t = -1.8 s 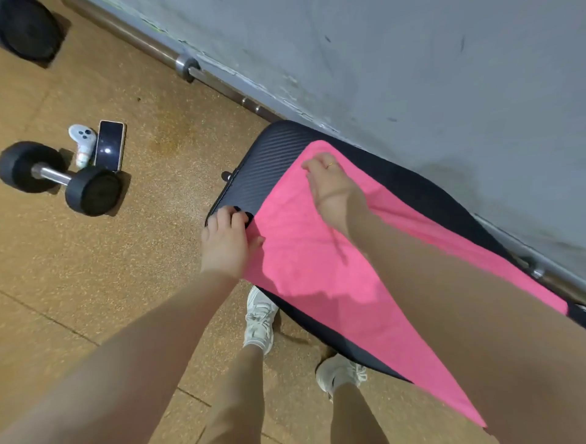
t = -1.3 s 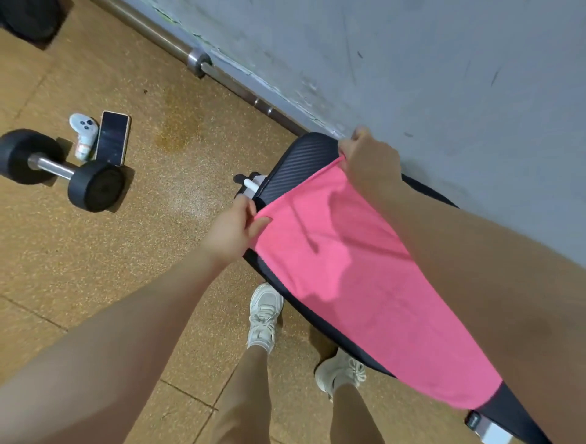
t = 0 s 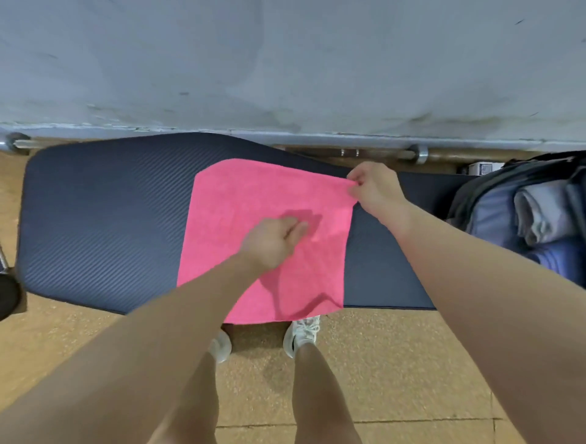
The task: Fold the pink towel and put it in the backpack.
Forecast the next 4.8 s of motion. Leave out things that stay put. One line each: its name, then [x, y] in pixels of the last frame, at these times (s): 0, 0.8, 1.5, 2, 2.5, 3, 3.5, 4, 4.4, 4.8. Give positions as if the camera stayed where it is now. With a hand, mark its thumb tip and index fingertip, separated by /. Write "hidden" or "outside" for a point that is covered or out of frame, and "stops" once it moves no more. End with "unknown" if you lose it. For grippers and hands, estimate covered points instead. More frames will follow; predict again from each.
pink towel: [270, 240] [264, 255] [228, 268] outside [234, 292] [252, 244] [248, 252] [245, 284] [246, 279] [246, 298]
left hand: [306, 221]/[293, 239] [216, 182]/[211, 173] [130, 220]/[118, 199] outside [144, 236]/[138, 234] [177, 158]/[171, 129] [231, 303]/[227, 248] [228, 311]/[221, 304] [201, 315]/[208, 306] [195, 332]/[205, 314]
right hand: [355, 183]/[349, 176] [348, 206]/[339, 206] [363, 236]/[356, 237] outside [332, 249]/[325, 240] [331, 173]/[335, 159] [325, 282]/[336, 274] [290, 323]/[302, 309] [306, 317]/[306, 304] [317, 326]/[316, 320]

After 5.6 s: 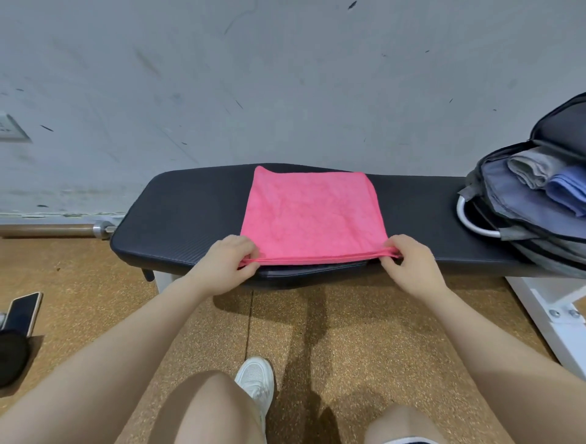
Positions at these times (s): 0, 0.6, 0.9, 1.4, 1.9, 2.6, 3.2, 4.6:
pink towel: [314, 218] [312, 216] [315, 211] [314, 211] [318, 210] [327, 209] [312, 211] [327, 212]
left hand: [259, 261]/[255, 261] [245, 192]/[252, 190] [257, 174]/[261, 180] [262, 184]/[262, 173] [306, 204]/[285, 184] [374, 224]/[364, 196] [282, 207]/[258, 206] [337, 224]/[325, 186]
right hand: [385, 254]/[383, 253] [383, 196]/[374, 201] [375, 183]/[369, 192] [361, 181]/[369, 174] [347, 201]/[356, 184] [380, 197]/[379, 185] [323, 205]/[328, 178] [330, 203]/[336, 171]

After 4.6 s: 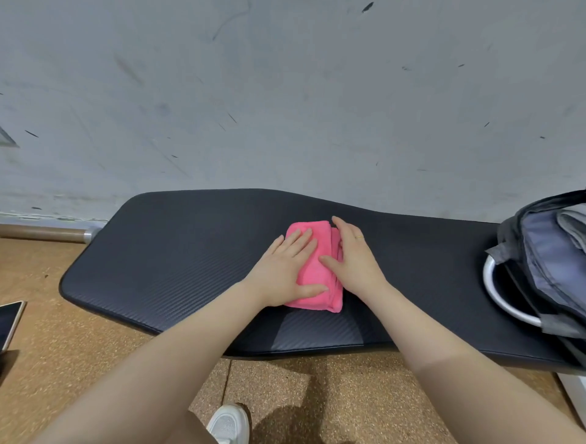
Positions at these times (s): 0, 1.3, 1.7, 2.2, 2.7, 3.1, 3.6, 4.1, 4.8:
pink towel: [315, 265] [346, 312] [403, 347] [516, 279] outside outside outside outside outside
gray backpack: [547, 265] [547, 265] [547, 265] [547, 265] [547, 265] outside outside outside outside
left hand: [325, 285]/[316, 232] [338, 347]/[339, 280] [401, 319]/[456, 294] [552, 272]/outside outside outside outside outside outside
right hand: [320, 255]/[331, 214] [380, 299]/[359, 293] [444, 301]/[439, 242] outside/[578, 238] outside outside outside outside outside

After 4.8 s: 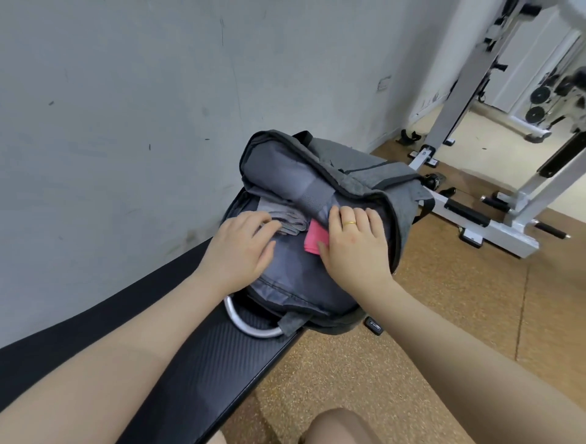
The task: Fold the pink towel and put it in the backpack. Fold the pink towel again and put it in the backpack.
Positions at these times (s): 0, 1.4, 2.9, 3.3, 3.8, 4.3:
gray backpack: [320, 224] [319, 198] stops

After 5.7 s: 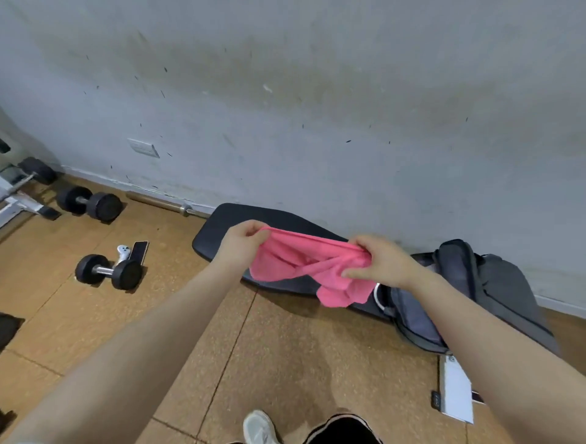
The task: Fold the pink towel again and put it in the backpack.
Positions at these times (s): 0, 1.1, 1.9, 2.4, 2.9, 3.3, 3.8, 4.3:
pink towel: [313, 264] [290, 260] [267, 242] [256, 238] [258, 238] [265, 235] [283, 246] [274, 238]
left hand: [266, 228]/[273, 230] [256, 224]/[259, 221] [230, 240]/[229, 240] [219, 218]/[211, 213] [296, 263]/[296, 264] [303, 265]/[305, 263] [340, 288]/[345, 282] [231, 251]/[234, 251]
right hand: [341, 269]/[349, 258] [328, 231]/[324, 232] [249, 233]/[248, 232] [251, 223]/[252, 216] [308, 262]/[315, 259] [321, 248]/[322, 253] [354, 250]/[359, 244] [258, 233]/[256, 233]

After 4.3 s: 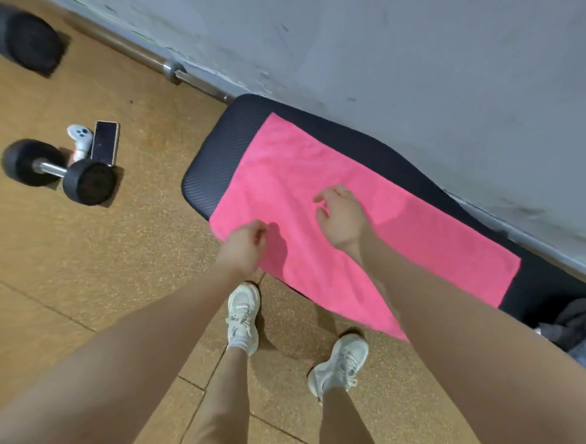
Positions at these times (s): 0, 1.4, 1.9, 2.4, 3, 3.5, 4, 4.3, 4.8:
pink towel: [357, 224] [322, 224] [382, 260] [386, 262] [388, 268] [407, 287] [398, 397] [370, 357] [370, 261]
left hand: [261, 235]/[266, 228] [246, 198]/[231, 200] [409, 306]/[406, 307] [436, 297]/[432, 296] [372, 190]/[365, 184] [362, 211]/[367, 201] [308, 346]/[307, 334] [311, 260]/[311, 260] [348, 148]/[347, 149]
right hand: [324, 208]/[316, 199] [305, 150]/[309, 144] [479, 251]/[476, 236] [484, 267]/[476, 264] [470, 259]/[459, 253] [503, 301]/[516, 297] outside [493, 381]/[497, 355] [480, 251]/[471, 237]

